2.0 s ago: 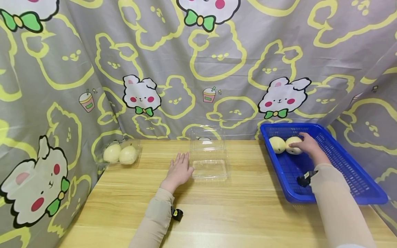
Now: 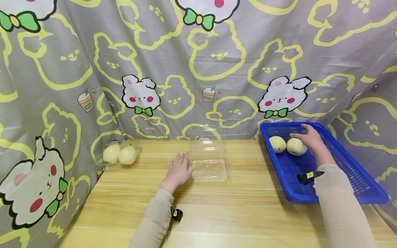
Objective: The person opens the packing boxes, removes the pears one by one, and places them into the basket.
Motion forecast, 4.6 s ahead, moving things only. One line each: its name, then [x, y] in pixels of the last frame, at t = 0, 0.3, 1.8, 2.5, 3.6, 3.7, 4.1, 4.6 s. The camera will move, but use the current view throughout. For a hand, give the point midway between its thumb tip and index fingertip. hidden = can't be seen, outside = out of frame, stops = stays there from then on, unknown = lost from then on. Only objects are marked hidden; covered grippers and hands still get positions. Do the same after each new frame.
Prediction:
right hand: [300, 128] [301, 126] [294, 118] [287, 120] [269, 130] [268, 131] [261, 134] [249, 135]

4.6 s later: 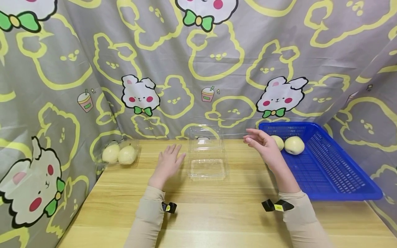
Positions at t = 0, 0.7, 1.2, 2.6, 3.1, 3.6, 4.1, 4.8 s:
left hand: [183, 149] [159, 139] [136, 139] [92, 159] stops
right hand: [248, 134] [215, 143] [189, 151] [152, 161] [145, 158] [140, 153] [137, 152] [143, 154]

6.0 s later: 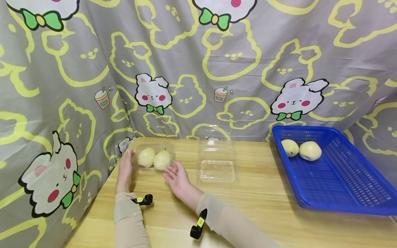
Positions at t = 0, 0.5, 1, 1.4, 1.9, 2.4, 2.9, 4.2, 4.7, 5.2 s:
clear plastic box with two pears: [154, 158] [160, 160] [165, 160] [173, 161] [184, 160] [192, 160] stops
empty clear plastic box: [216, 156] [216, 156] [218, 156] [227, 162] [243, 165] [249, 165] stops
left hand: [128, 152] [135, 150] [143, 149] [151, 147] [164, 147] [173, 147] [174, 150] [194, 171] [198, 178] [198, 175]
right hand: [172, 163] [178, 166] [191, 159] [203, 153] [217, 151] [221, 153] [215, 159] [218, 155] stops

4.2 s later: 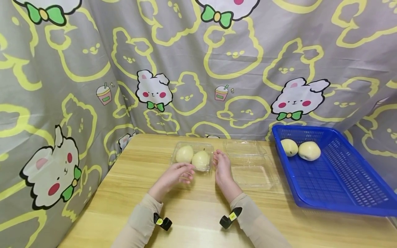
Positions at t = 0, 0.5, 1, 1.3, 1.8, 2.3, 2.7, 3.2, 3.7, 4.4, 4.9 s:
right hand: [217, 153] [217, 152] [217, 152] [215, 153] [215, 153] [215, 153] [212, 154] [210, 158] [208, 160] stops

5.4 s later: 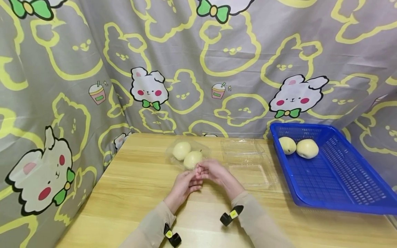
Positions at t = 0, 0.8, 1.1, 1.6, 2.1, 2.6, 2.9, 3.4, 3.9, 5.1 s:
left hand: [198, 172] [192, 172] [187, 170] [175, 166] [165, 162] [167, 164] [168, 166] [168, 163] stops

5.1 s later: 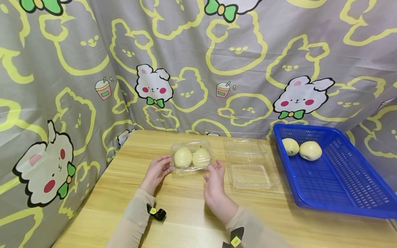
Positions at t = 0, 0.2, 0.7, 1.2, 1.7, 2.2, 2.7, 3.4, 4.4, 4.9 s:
right hand: [211, 165] [203, 171] [186, 174] [186, 170] [187, 171] [186, 171] [187, 171] [186, 172] [185, 170] [183, 170]

